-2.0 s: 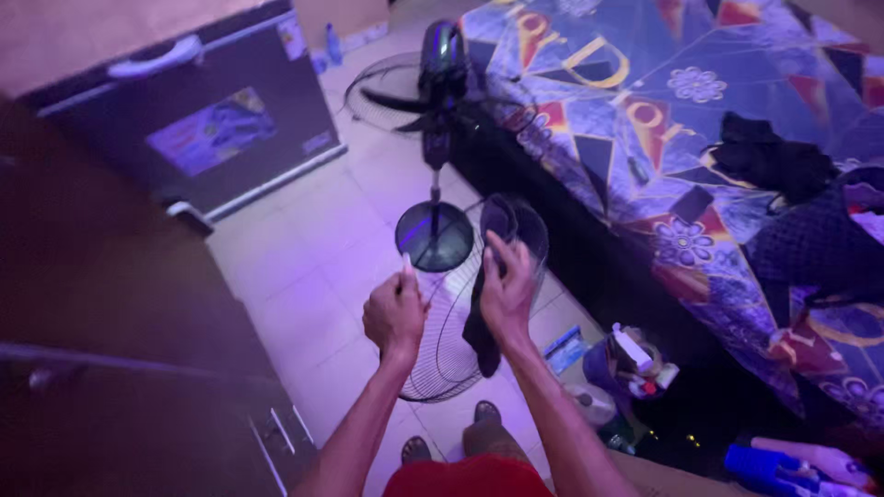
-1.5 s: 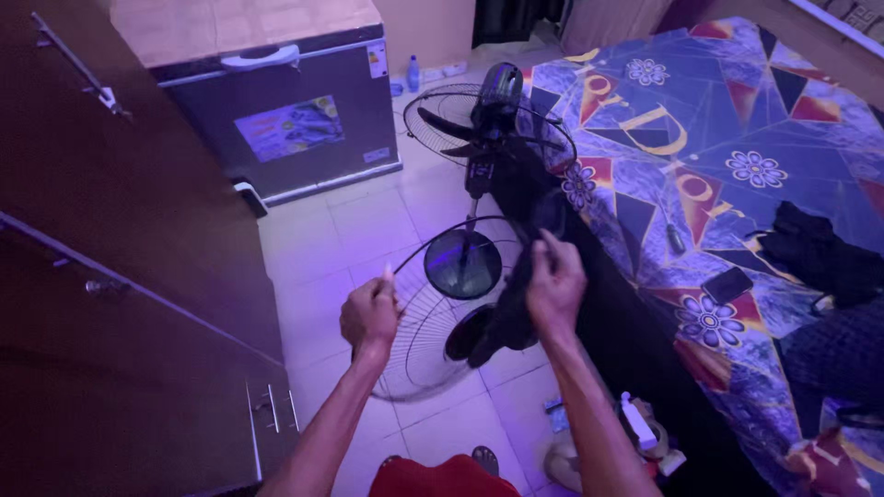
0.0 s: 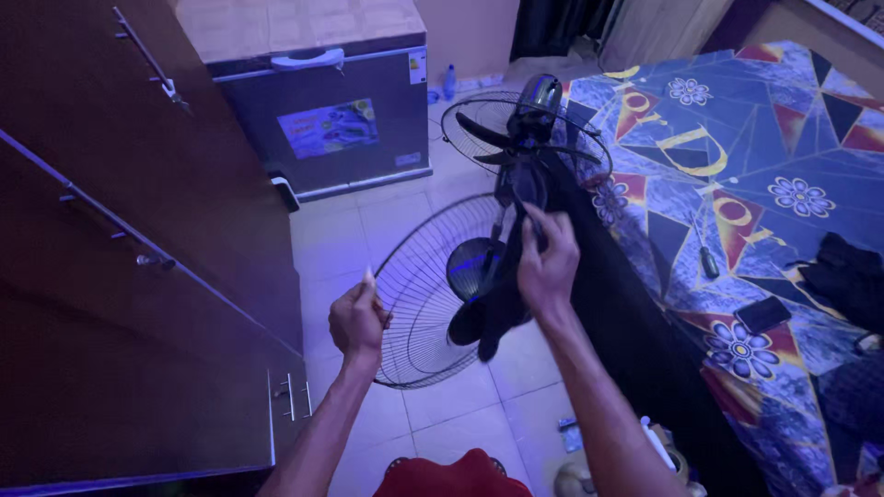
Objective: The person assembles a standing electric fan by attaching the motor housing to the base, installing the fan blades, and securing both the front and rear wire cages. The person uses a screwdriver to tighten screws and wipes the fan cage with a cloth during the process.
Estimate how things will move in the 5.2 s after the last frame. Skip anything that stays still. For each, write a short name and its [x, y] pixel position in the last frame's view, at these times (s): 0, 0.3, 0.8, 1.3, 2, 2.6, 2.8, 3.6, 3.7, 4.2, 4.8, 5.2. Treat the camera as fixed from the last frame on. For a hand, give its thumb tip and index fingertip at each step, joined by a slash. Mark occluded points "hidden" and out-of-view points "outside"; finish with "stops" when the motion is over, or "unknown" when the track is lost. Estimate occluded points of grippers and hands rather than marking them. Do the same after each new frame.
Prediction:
round black wire fan cage: [449, 293] [450, 325] [412, 324] [449, 306] [456, 290] [442, 292] [452, 284] [430, 207] [427, 202] [427, 183] [428, 182] [401, 178]
black cloth: [508, 283] [529, 307] [489, 316] [471, 288] [466, 304] [466, 300] [466, 305] [443, 226] [435, 222] [429, 194] [429, 184] [412, 219]
left hand: [368, 274]/[381, 307] [377, 288]/[387, 325] [426, 256]/[420, 277] [410, 252]/[416, 257] [375, 241]/[389, 262] [364, 267]/[379, 288] [367, 261]/[386, 285] [352, 177]/[368, 202] [356, 165]/[367, 193] [389, 140]/[387, 168] [426, 135]/[415, 159] [436, 149]/[422, 164]
right hand: [526, 224]/[525, 207] [492, 214]/[503, 227] [458, 219]/[467, 234] [460, 279]/[451, 244] [452, 280]/[443, 249] [463, 281]/[464, 254] [462, 280]/[455, 251] [440, 205]/[437, 182] [437, 201]/[437, 180] [445, 184]/[446, 163] [444, 178]/[458, 162] [421, 178]/[449, 192]

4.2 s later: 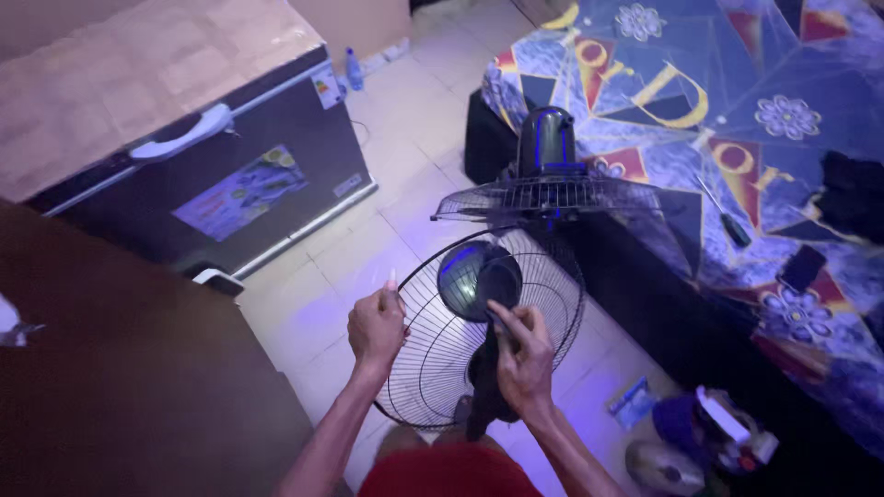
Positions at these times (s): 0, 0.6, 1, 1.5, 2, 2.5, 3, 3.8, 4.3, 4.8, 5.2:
round black wire fan cage: [477, 329] [483, 333] [454, 355] [489, 359] [537, 318] [552, 327] [537, 332] [511, 322] [525, 312] [428, 306] [405, 264]
black cloth: [495, 352] [494, 346] [527, 445] [550, 419] [597, 348] [607, 340] [586, 343] [553, 324] [567, 307] [554, 308] [505, 282]
black standing fan: [541, 207] [541, 207] [541, 207] [519, 195] [502, 208] [491, 206] [462, 216] [422, 227] [402, 210] stops
left hand: [391, 281]/[404, 317] [436, 252]/[433, 285] [477, 288]/[460, 307] [569, 162]/[550, 156] [543, 182]/[515, 172] [506, 168]/[495, 162] [462, 176]/[452, 170] [418, 202]/[401, 193] [424, 126]/[414, 114] [275, 353]/[311, 326] [257, 274]/[277, 284]
right hand: [505, 325]/[495, 298] [507, 326]/[520, 302] [496, 362]/[536, 359] [512, 376]/[543, 359] [556, 332]/[571, 303] [568, 338]/[578, 315] [547, 347]/[558, 324] [524, 347]/[528, 322] [537, 321]/[545, 297] [544, 280]/[543, 253] [536, 241]/[524, 232]

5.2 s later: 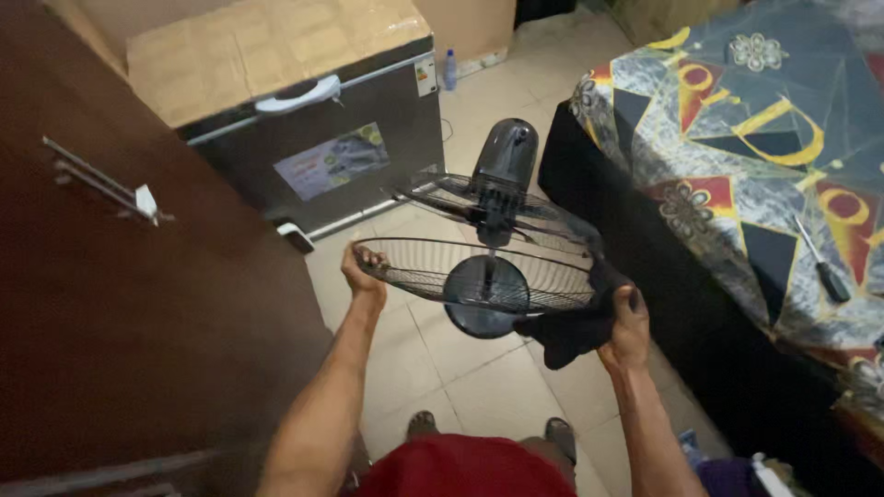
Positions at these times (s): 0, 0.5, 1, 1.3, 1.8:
round black wire fan cage: [481, 279] [481, 269] [485, 266] stops
black cloth: [575, 324] [558, 337] stops
left hand: [347, 249]/[361, 264] [369, 229]/[379, 234] [373, 221]/[381, 223] [377, 215]/[384, 217] [380, 221]/[390, 218]

